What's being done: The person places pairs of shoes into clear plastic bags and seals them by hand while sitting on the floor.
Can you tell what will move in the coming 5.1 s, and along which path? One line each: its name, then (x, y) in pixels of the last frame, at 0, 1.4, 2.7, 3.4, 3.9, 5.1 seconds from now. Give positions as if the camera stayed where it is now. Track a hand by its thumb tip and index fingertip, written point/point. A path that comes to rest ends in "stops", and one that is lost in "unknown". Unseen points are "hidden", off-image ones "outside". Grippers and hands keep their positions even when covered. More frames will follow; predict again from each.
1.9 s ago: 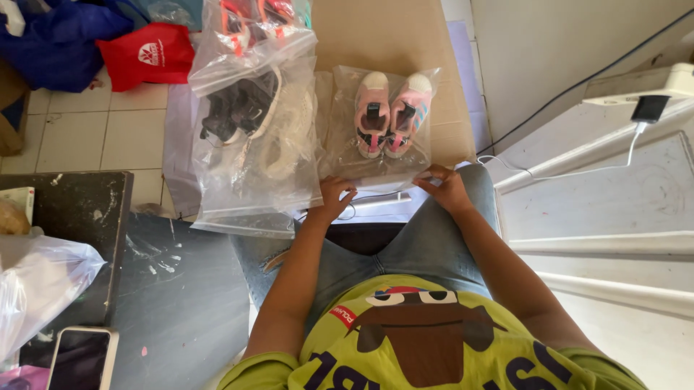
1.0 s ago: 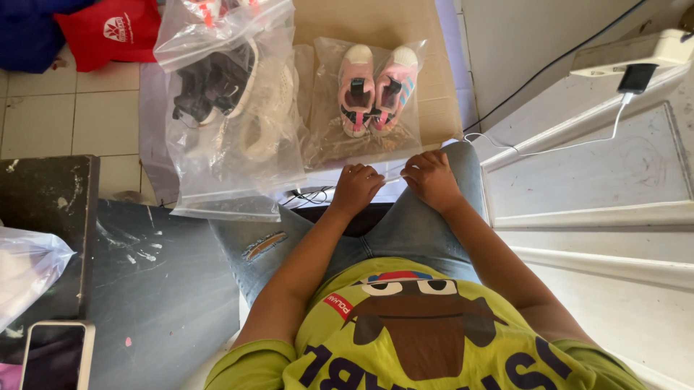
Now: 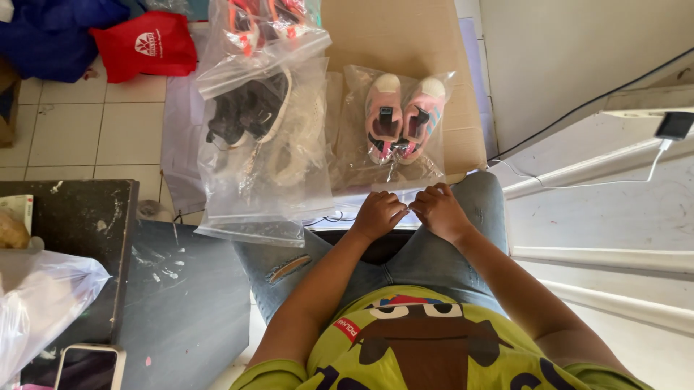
left hand: (407, 209)/(402, 211) (392, 195)/(389, 191) (376, 209)/(374, 208) (380, 208)/(376, 206) (383, 212)/(379, 211) (382, 207)/(378, 205)
right hand: (414, 209)/(418, 209) (430, 190)/(430, 190) (463, 189)/(456, 185) (391, 211)/(387, 207) (390, 210)/(388, 210) (426, 199)/(429, 200)

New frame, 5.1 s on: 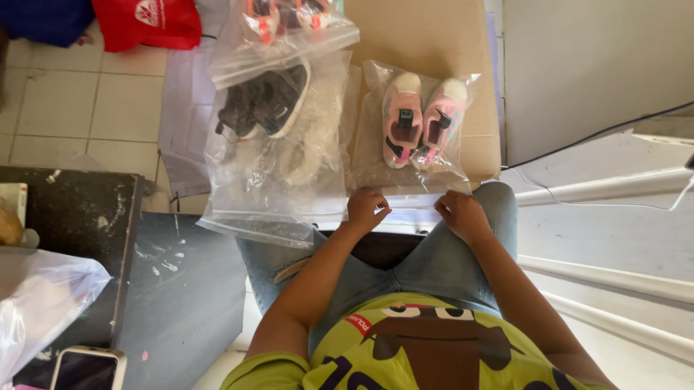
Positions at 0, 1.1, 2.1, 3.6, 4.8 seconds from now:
clear zip bag with pink sneakers: (413, 131) (413, 130) (422, 102) (426, 113) (424, 111)
left hand: (391, 210)/(387, 207) (387, 211)/(386, 209) (400, 187)/(400, 181) (399, 189)/(400, 189) (394, 186)/(391, 179)
right hand: (438, 207)/(441, 209) (400, 210)/(399, 197) (405, 199)/(402, 198) (408, 182)/(403, 189) (396, 191)/(397, 191)

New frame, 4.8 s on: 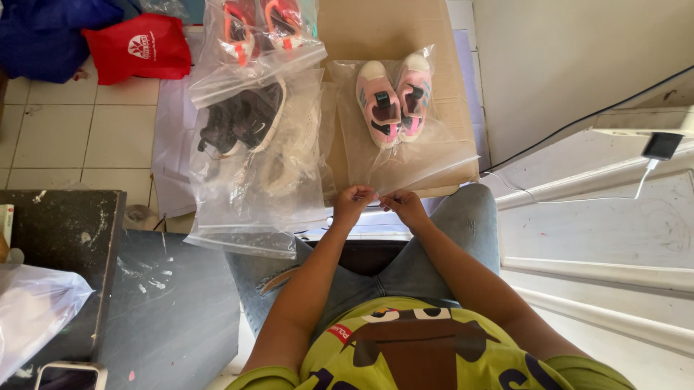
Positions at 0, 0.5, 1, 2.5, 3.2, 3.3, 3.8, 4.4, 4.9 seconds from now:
clear zip bag with pink sneakers: (397, 121) (396, 123) (399, 122) (394, 125) (397, 138) (397, 142) (398, 146) stops
left hand: (376, 195)/(373, 188) (362, 200)/(366, 200) (364, 198)/(365, 196) (349, 194)/(348, 187) (373, 228)/(383, 192) (368, 219)/(376, 187) (353, 199)/(355, 198) (349, 188)/(348, 189) (349, 189)/(347, 188)
right hand: (378, 199)/(379, 199) (379, 202)/(376, 206) (370, 200)/(367, 209) (401, 186)/(402, 178) (440, 209)/(449, 162) (446, 206)/(442, 179) (458, 188)/(458, 185) (454, 175)/(459, 169) (451, 173)/(460, 161)

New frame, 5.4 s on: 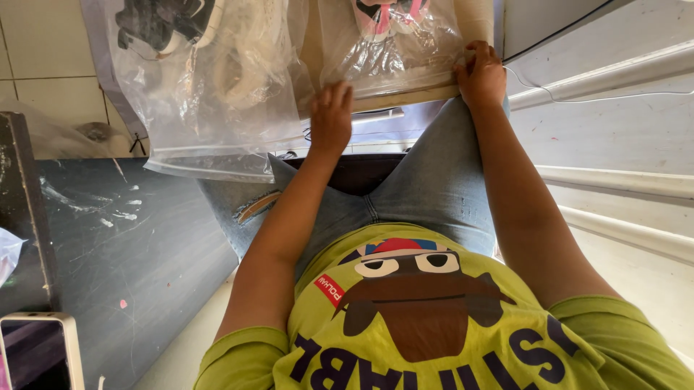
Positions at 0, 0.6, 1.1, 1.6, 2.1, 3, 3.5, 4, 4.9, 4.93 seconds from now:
clear zip bag with pink sneakers: (388, 35) (394, 34) (395, 40) (393, 43) (395, 46) (390, 22) outside outside (388, 5) (389, 6)
left hand: (343, 106)/(350, 88) (374, 135)/(373, 99) (369, 129)/(371, 93) (370, 131)/(369, 93) (370, 129)/(370, 94) (365, 139)/(366, 94) (365, 124)/(352, 89) (347, 96)/(317, 68) (348, 102)/(346, 101) (348, 101)/(345, 101)
right hand: (458, 68)/(469, 47) (382, 114)/(374, 100) (386, 123)/(377, 96) (387, 125)/(374, 96) (387, 125)/(374, 97) (386, 120)/(372, 96) (384, 99)/(388, 59) (394, 89)/(398, 60) (401, 102)/(402, 92) (399, 104)/(399, 95)

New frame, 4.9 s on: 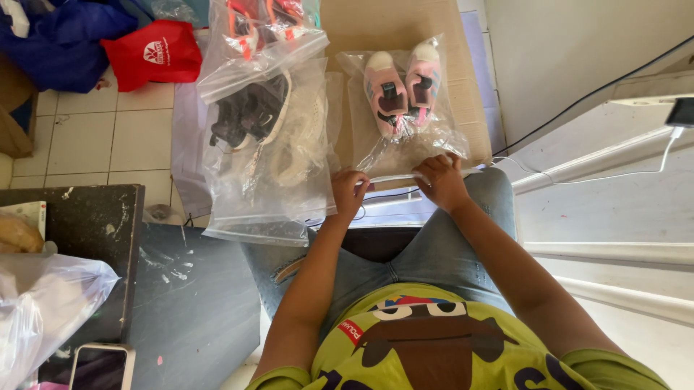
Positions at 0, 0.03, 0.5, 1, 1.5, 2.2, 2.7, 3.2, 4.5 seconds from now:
right hand: (415, 180)/(415, 172) (413, 181)/(413, 175) (391, 184)/(387, 182) (375, 189)/(371, 184) stops

